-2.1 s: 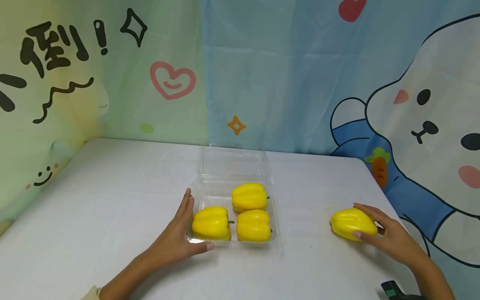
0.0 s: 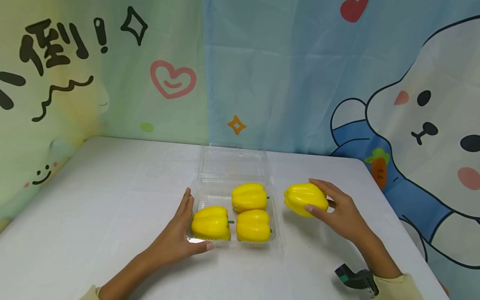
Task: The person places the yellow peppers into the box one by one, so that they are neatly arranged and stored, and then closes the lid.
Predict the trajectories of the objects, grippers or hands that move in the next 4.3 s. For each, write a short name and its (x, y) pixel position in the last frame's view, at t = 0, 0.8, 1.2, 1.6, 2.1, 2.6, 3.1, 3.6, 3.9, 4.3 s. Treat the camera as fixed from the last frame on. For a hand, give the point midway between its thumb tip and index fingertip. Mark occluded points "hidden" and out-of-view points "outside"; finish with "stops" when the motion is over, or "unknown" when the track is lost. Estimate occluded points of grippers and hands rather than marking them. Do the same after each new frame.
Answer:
yellow bell pepper: (305, 199) (288, 193) (278, 188) (265, 185) (244, 183) (226, 186) (219, 186) (214, 189) (214, 190) (212, 194)
right hand: (311, 192) (295, 186) (286, 181) (271, 178) (251, 178) (234, 180) (227, 180) (220, 184) stops

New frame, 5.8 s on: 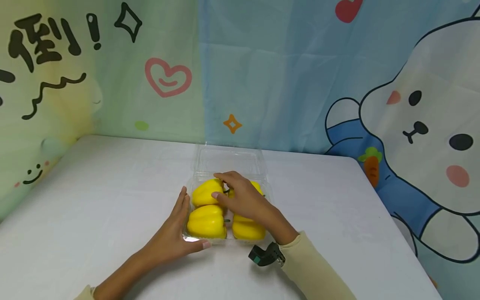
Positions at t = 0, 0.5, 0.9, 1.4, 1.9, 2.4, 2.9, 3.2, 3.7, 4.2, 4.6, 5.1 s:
clear plastic clamshell box: (228, 198) (228, 198) (228, 198) (228, 198) (228, 198) (228, 199) (229, 194) (229, 190) (230, 186) (230, 185) (229, 188) (230, 190)
right hand: (220, 184) (232, 178) (253, 164) (271, 160) (270, 165) (269, 166) (270, 163) (271, 162) (273, 156) (277, 151) (282, 146) (285, 146)

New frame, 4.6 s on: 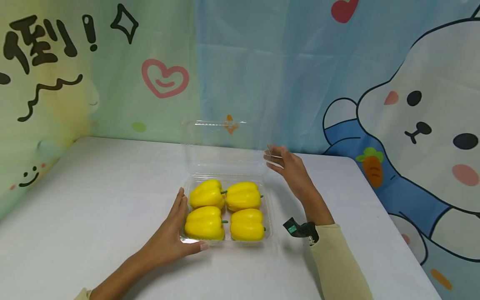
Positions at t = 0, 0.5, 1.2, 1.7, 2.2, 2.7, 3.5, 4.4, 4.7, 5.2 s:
clear plastic clamshell box: (227, 188) (227, 191) (226, 193) (227, 195) (226, 198) (227, 202) (226, 204) stops
right hand: (279, 147) (282, 146) (279, 150) (283, 153) (282, 162) (282, 172) (282, 190) (279, 201) (276, 207) (274, 212)

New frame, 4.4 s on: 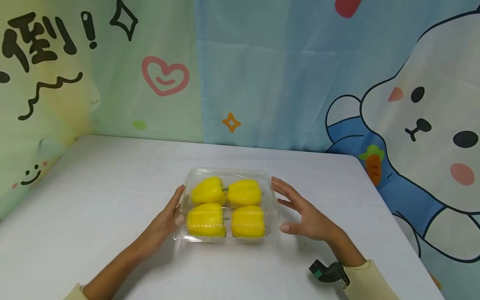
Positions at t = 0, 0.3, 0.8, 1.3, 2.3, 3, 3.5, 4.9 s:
left hand: (191, 197) (196, 205) (198, 207) (197, 209) (189, 222) (190, 232) stops
right hand: (281, 200) (278, 207) (276, 211) (276, 208) (279, 213) (277, 214) stops

